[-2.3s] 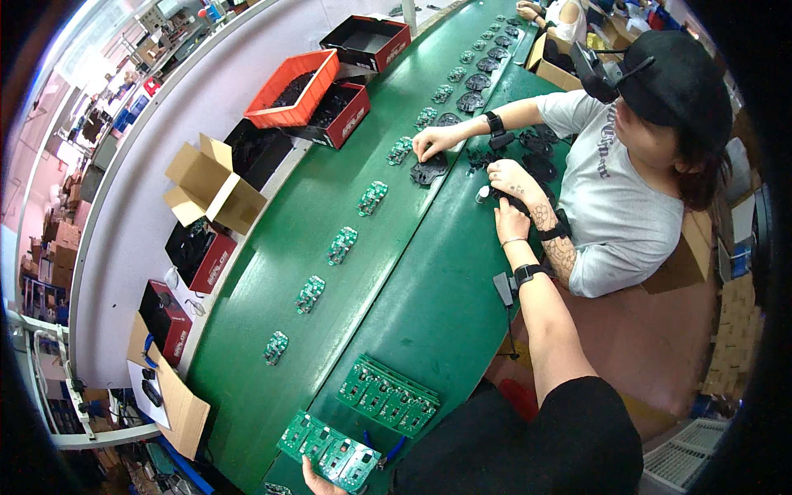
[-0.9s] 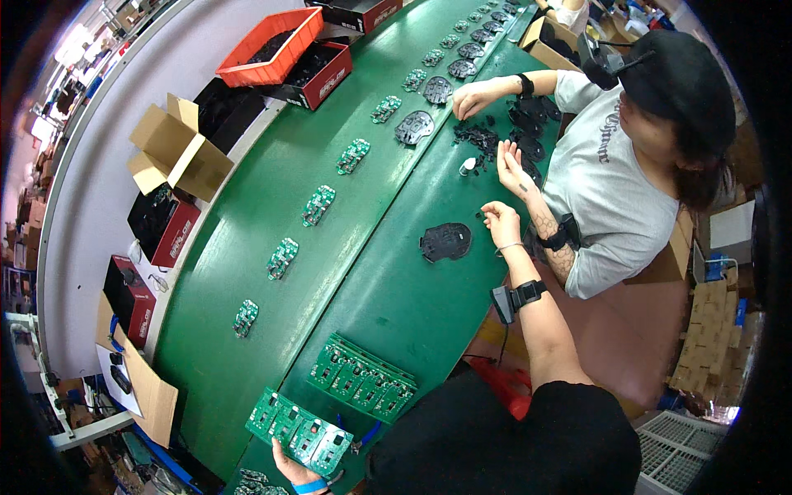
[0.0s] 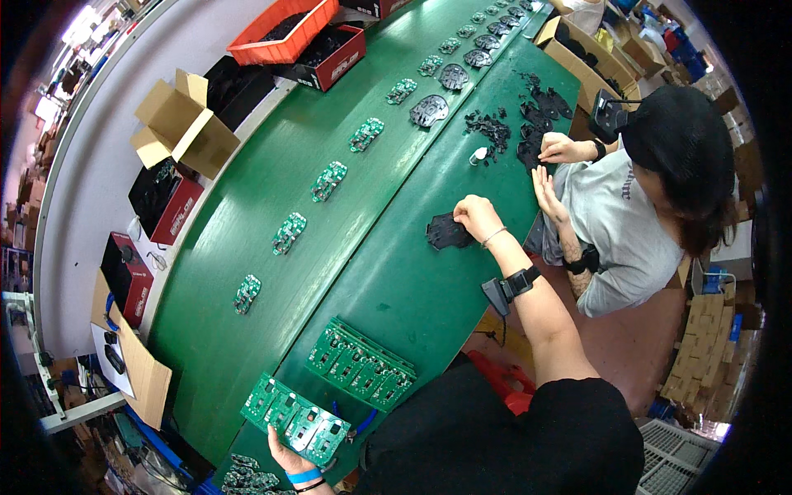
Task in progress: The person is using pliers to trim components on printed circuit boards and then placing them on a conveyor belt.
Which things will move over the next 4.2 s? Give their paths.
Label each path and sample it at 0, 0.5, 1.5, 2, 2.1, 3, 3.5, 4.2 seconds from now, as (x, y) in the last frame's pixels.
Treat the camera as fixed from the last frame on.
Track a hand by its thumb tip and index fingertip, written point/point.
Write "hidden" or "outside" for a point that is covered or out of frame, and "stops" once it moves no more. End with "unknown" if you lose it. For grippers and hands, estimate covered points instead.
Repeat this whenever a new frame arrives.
black plastic mouse base: (449, 231) (449, 231) (415, 184) (405, 143) stops
black plastic mouse base: (528, 153) (528, 153) (528, 153) (528, 153) (528, 153) (523, 183) (376, 192) (375, 183)
black plastic mouse base: hidden hidden (528, 141) (528, 141) (528, 141) (528, 141) (528, 141) (520, 160)
right hand: (458, 217)/(458, 214) (455, 213)/(459, 205) (410, 213)/(410, 212) (432, 169)/(437, 172) (472, 173)/(476, 175) (503, 179)/(504, 179) (373, 223)/(373, 220) (508, 163)/(509, 163)

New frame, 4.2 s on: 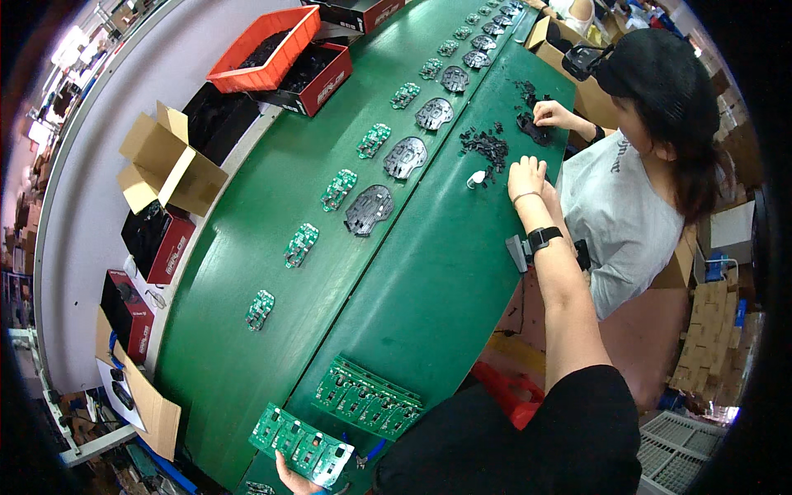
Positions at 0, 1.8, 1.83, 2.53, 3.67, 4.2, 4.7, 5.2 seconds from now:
black plastic mouse base: (530, 170) (336, 255) stops
black plastic mouse base: hidden (533, 168) (533, 167) (513, 196) (290, 341) (290, 334) (284, 335) (284, 335)
left hand: (277, 451)/(290, 435) (274, 450)/(286, 433) (274, 450)/(286, 432) (273, 448)/(283, 431) (275, 456)/(284, 435) (279, 441)/(286, 420) stops
right hand: (517, 172)/(518, 170) (513, 179)/(517, 171) (512, 179)/(515, 170) (503, 207)/(505, 209) (313, 329)/(317, 331) (310, 291)/(312, 289) (312, 287)/(314, 286) (318, 281)/(322, 281)

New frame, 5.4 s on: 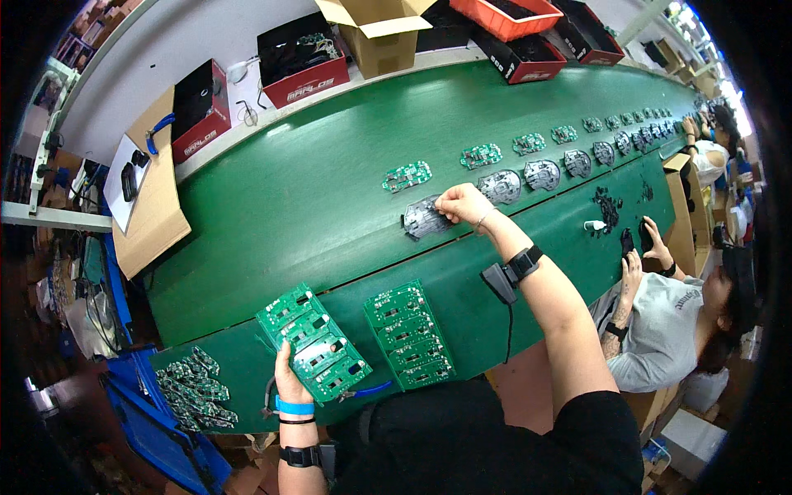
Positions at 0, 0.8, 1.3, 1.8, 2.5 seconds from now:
right hand: (436, 205)/(436, 208) (439, 194)/(441, 191) (444, 198)/(446, 198) (444, 195)/(446, 195) (453, 200)/(444, 194)

